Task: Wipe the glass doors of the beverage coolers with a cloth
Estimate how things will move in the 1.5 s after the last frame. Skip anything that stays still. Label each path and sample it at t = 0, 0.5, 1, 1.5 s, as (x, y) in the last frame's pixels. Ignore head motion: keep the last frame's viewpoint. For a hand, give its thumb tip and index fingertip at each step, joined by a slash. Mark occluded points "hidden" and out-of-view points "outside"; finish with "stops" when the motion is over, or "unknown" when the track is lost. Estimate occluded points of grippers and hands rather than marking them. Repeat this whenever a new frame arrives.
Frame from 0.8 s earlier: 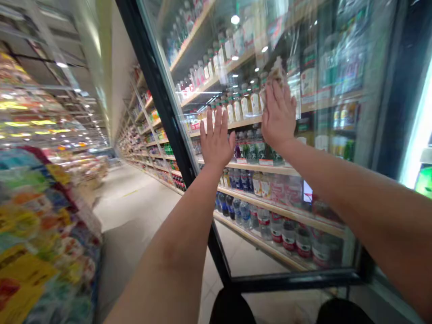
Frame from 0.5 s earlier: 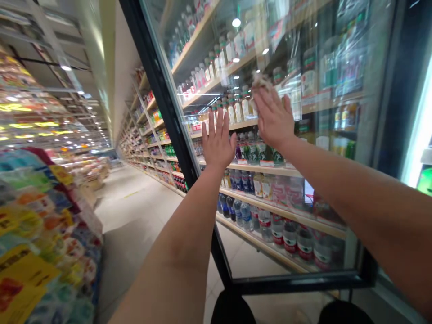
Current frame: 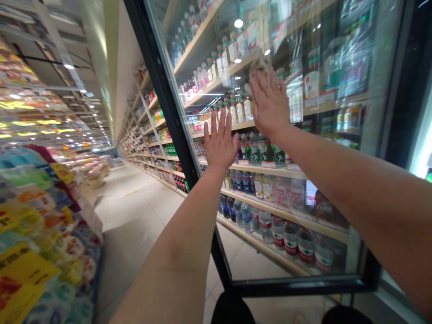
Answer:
crumpled beige cloth: (261, 69) (238, 101) (266, 100) (276, 106)
left hand: (238, 135)/(231, 113) (240, 138)/(248, 119) (257, 127)/(262, 109) (271, 130)/(279, 109)
right hand: (254, 102)/(250, 77) (244, 121)/(238, 87) (288, 117)/(289, 92) (288, 118)/(289, 93)

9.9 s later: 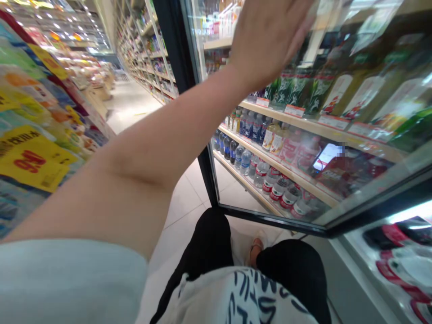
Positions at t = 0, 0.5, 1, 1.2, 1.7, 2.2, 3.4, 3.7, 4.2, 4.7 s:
crumpled beige cloth: hidden hidden outside outside (375, 45) (305, 76) (340, 54) (306, 71) (344, 81) (288, 113)
left hand: (299, 24)/outside (315, 18)/outside outside (289, 60)/outside (266, 92)/(261, 51) (262, 93)/(258, 52) (261, 119)/(262, 88) (261, 120)/(260, 89) (260, 118)/(256, 88) (260, 117)/(256, 88)

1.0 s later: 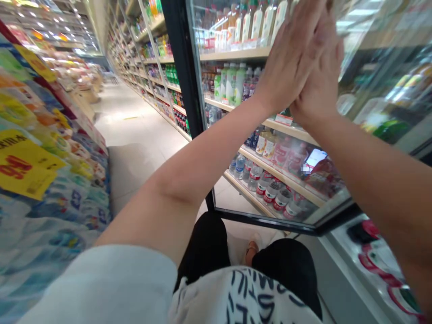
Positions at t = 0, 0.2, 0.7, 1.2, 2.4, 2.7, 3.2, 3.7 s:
crumpled beige cloth: (332, 22) (326, 44) (341, 77) (292, 95) (317, 82) (292, 92) (321, 101) (279, 123)
left hand: (337, 38)/outside (279, 84)/(284, 38) (260, 105)/(257, 73) (257, 106)/(254, 75) (257, 128)/(257, 102) (256, 129)/(255, 103) stops
right hand: (297, 63)/(304, 41) (318, 81)/(318, 58) (302, 110)/(334, 74) (289, 117)/(291, 89) (296, 113)/(307, 78) (282, 119)/(283, 89) (302, 125)/(317, 95) (284, 141)/(280, 122)

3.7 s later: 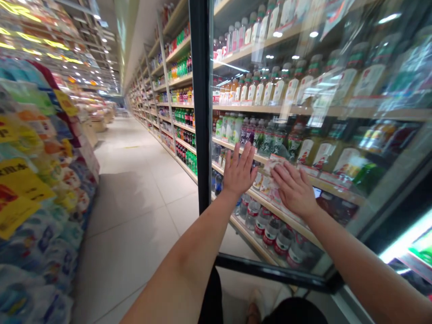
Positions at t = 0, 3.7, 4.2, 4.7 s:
crumpled beige cloth: (277, 167) (333, 201) (340, 152) (280, 138)
right hand: (283, 182)/(278, 166) (322, 210)/(327, 195) (313, 169)/(325, 150) (293, 154)/(293, 134)

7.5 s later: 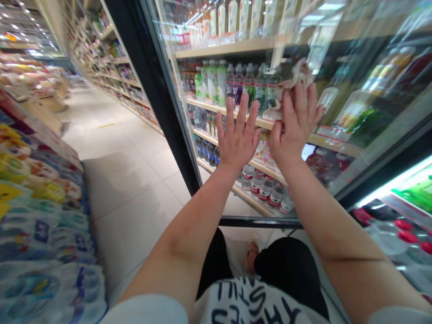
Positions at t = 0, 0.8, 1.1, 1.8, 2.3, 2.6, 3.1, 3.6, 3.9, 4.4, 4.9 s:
crumpled beige cloth: (292, 86) (310, 100) (342, 101) (296, 102) (333, 63) (302, 89) (325, 93) (254, 135) (253, 138) (272, 128) (288, 111)
left hand: (257, 129)/(256, 102) (256, 128)/(256, 102) (257, 129)/(255, 102) (247, 86)/(246, 42) (246, 88)/(247, 44) (240, 114)/(244, 83) (236, 132)/(238, 108) (251, 161)/(256, 147) (264, 156)/(260, 143) (275, 154)/(282, 133) (286, 139)/(299, 120)
right hand: (281, 120)/(283, 89) (289, 140)/(300, 110) (306, 137)/(319, 108) (290, 129)/(294, 100) (299, 108)/(313, 71) (293, 123)/(296, 93) (292, 130)/(301, 100) (257, 155)/(270, 127) (303, 145)/(316, 124) (301, 145)/(315, 124) (304, 147)/(320, 126)

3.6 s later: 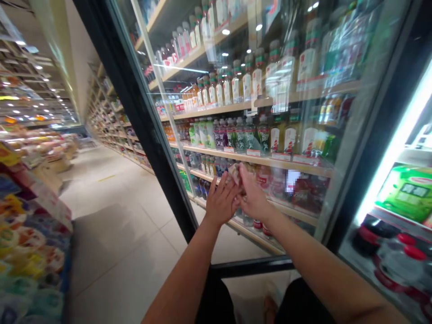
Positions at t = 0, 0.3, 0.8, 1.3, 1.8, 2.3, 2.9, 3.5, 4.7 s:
crumpled beige cloth: (236, 175) (236, 177) (250, 166) (258, 153) (210, 181) (278, 153) (244, 140) (199, 190) (264, 174)
left hand: (238, 196)/(240, 184) (248, 190)/(242, 180) (259, 186)/(258, 169) (262, 174)/(267, 158) (225, 185)/(214, 170) (275, 171)/(279, 152) (252, 165)/(252, 144) (216, 190)/(203, 175) (262, 189)/(264, 173)
right hand: (241, 191)/(243, 169) (279, 176)/(283, 158) (279, 176)/(283, 158) (281, 177)/(285, 160) stops

